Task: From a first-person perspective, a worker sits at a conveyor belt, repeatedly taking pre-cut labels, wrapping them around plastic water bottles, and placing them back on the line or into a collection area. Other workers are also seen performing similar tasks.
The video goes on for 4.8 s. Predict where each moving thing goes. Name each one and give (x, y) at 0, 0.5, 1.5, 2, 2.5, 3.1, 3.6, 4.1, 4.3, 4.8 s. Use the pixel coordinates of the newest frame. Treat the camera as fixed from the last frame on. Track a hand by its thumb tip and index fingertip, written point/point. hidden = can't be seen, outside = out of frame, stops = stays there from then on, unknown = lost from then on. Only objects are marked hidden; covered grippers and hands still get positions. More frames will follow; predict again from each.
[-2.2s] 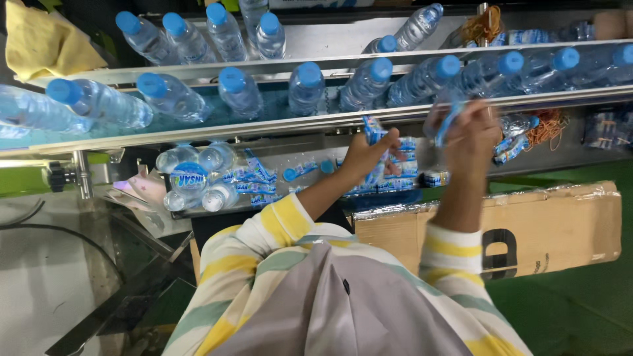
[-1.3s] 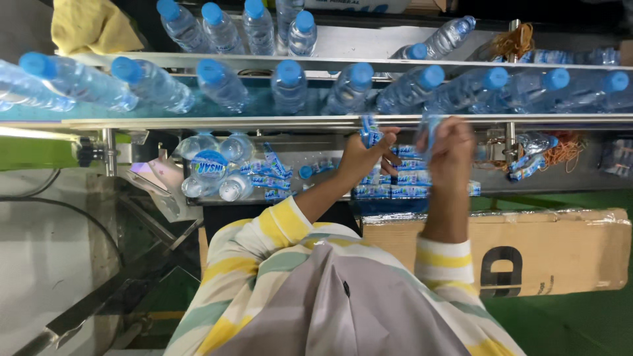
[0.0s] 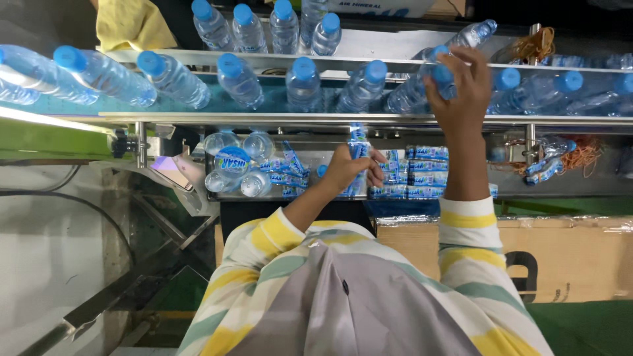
bundle of blue bottle labels: (358, 153) (362, 143) (337, 141) (324, 148) (327, 150) (316, 145) (315, 161) (327, 154) (325, 159) (313, 151)
blue label sleeve: hidden hidden hidden hidden hidden hidden hidden (375, 129) (385, 59) hidden
left hand: (375, 158)/(384, 157) (386, 145)/(357, 158) (360, 143)/(352, 147) (348, 140)/(348, 154) (341, 148)/(348, 139) (336, 138)/(341, 148) (332, 156)/(335, 141) (349, 150)/(350, 162) (337, 164)/(346, 164) (338, 152)/(317, 166)
right hand: (427, 75)/(440, 59) (438, 94)/(530, 65) (400, 110)/(460, 86) (373, 77)/(372, 76) (385, 86)/(431, 47) (368, 122)/(372, 130) (353, 89)/(398, 35) (385, 123)/(393, 123) (381, 70)/(387, 69) (362, 122)/(389, 101)

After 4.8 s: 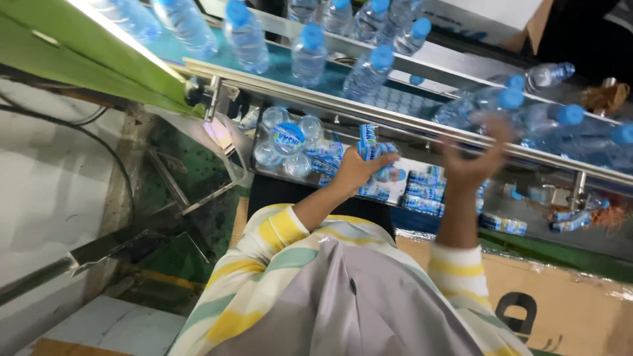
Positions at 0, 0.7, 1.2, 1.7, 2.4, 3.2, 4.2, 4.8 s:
bundle of blue bottle labels: (370, 148) (364, 152) (353, 140) (350, 140) (344, 148) (359, 148) (358, 149) (363, 144)
left hand: (395, 155)/(370, 164) (380, 153)/(389, 143) (377, 130)/(377, 144) (365, 141)/(372, 129) (360, 136)/(366, 149) (374, 145)/(382, 143) (374, 149)/(384, 148) (386, 149)/(364, 160)
right hand: (432, 132)/(469, 119) (416, 93)/(465, 53) (413, 120)/(410, 128) (383, 82)/(422, 46) (413, 69)/(411, 69) (431, 110)/(513, 97) (442, 93)/(448, 94) (394, 152)/(406, 142)

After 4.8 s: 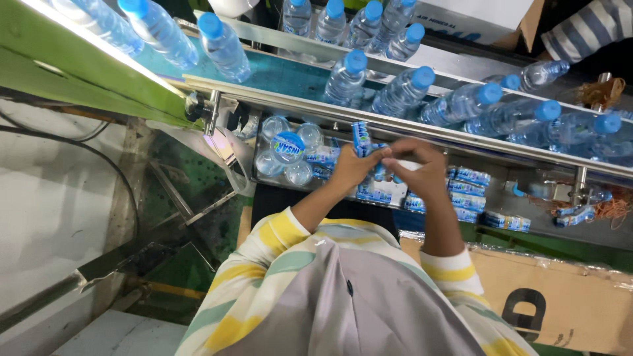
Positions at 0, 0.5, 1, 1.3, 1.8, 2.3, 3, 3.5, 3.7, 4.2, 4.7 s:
bundle of blue bottle labels: (363, 146) (365, 157) (375, 150) (377, 151) (370, 166) (370, 158) (365, 146) (378, 153) (378, 158) (379, 156) (375, 152)
blue label sleeve: hidden hidden hidden (454, 134) (522, 99) hidden hidden hidden hidden hidden hidden
blue label sleeve: hidden hidden hidden hidden hidden hidden (399, 143) (516, 82) (504, 83) hidden hidden
left hand: (387, 150)/(366, 163) (383, 165)/(392, 160) (399, 152)/(397, 147) (391, 148)/(398, 144) (383, 167)/(389, 145) (394, 161)/(374, 170) (391, 149)/(385, 139) (397, 153)/(401, 157) (393, 160)/(402, 165) (395, 163)/(402, 155) (393, 150)/(397, 163)
right hand: (394, 153)/(407, 143) (443, 94)/(473, 65) (395, 168)/(411, 155) (467, 135)/(473, 141) (535, 96)/(531, 99) (505, 128)/(591, 127) (405, 142)/(407, 140) (505, 96)/(503, 107) (497, 91)/(502, 106) (485, 100)/(586, 107) (467, 114)/(476, 116)

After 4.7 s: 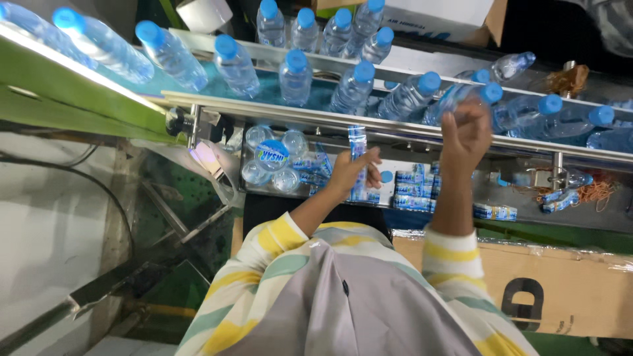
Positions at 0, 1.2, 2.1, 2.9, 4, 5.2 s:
bundle of blue bottle labels: (357, 155) (332, 137) (348, 162) (355, 150) (359, 148) (343, 146)
left hand: (374, 153)/(379, 164) (357, 138)/(348, 147) (360, 160)/(363, 146) (381, 145)/(378, 155) (384, 153)/(379, 163) (371, 150)/(371, 143)
right hand: (437, 112)/(446, 113) (364, 160)/(364, 146) (451, 106)/(500, 75) (431, 137)/(430, 138) (406, 146)/(407, 153) (385, 137)/(387, 135)

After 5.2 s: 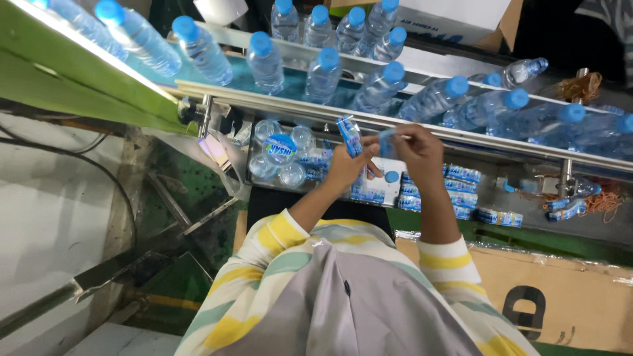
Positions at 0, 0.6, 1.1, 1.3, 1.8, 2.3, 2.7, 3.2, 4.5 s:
bundle of blue bottle labels: (351, 141) (359, 162) (351, 144) (354, 141) (352, 165) (350, 137) (339, 147) (331, 143) (353, 165)
blue label sleeve: (387, 143) (440, 74) hidden hidden hidden hidden hidden hidden hidden
blue label sleeve: hidden hidden hidden (380, 162) (424, 77) hidden hidden hidden hidden
left hand: (379, 147)/(379, 140) (370, 165)/(386, 157) (376, 144)/(364, 156) (377, 144)/(373, 156) (366, 165)/(374, 153) (375, 142)/(366, 145) (357, 156)/(362, 144) (356, 137)/(348, 141) (363, 166)/(378, 157)
right hand: (394, 134)/(396, 133) (444, 78)/(443, 79) (438, 123)/(481, 111) (393, 151)/(400, 151) (414, 78)/(429, 69) (380, 148)/(396, 138) (378, 76)/(385, 71) (373, 141)/(396, 122) (460, 97)/(478, 86)

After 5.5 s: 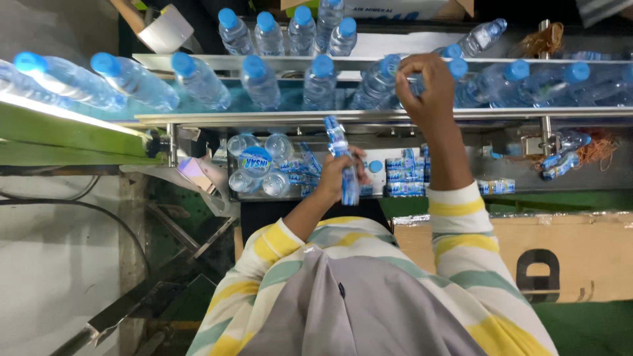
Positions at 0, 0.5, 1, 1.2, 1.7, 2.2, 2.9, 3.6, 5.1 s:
bundle of blue bottle labels: (342, 158) (343, 160) (348, 143) (339, 138) (339, 158) (332, 139) (324, 147) (343, 128) (359, 132)
blue label sleeve: hidden hidden hidden hidden hidden (365, 143) (399, 67) hidden hidden
left hand: (354, 163)/(365, 160) (362, 163)/(368, 154) (373, 148)/(370, 157) (364, 141)/(369, 150) (365, 156)/(367, 156) (350, 141)/(354, 141) (340, 150)/(352, 150) (359, 138)/(365, 126) (365, 134)/(377, 129)
right hand: (405, 74)/(406, 77) (414, 90)/(454, 61) (388, 148)/(402, 133) (398, 127)/(409, 124) (388, 89)/(429, 47) (379, 129)/(380, 135) (402, 70)/(405, 70) (398, 120)/(447, 87) (368, 153)/(381, 122)

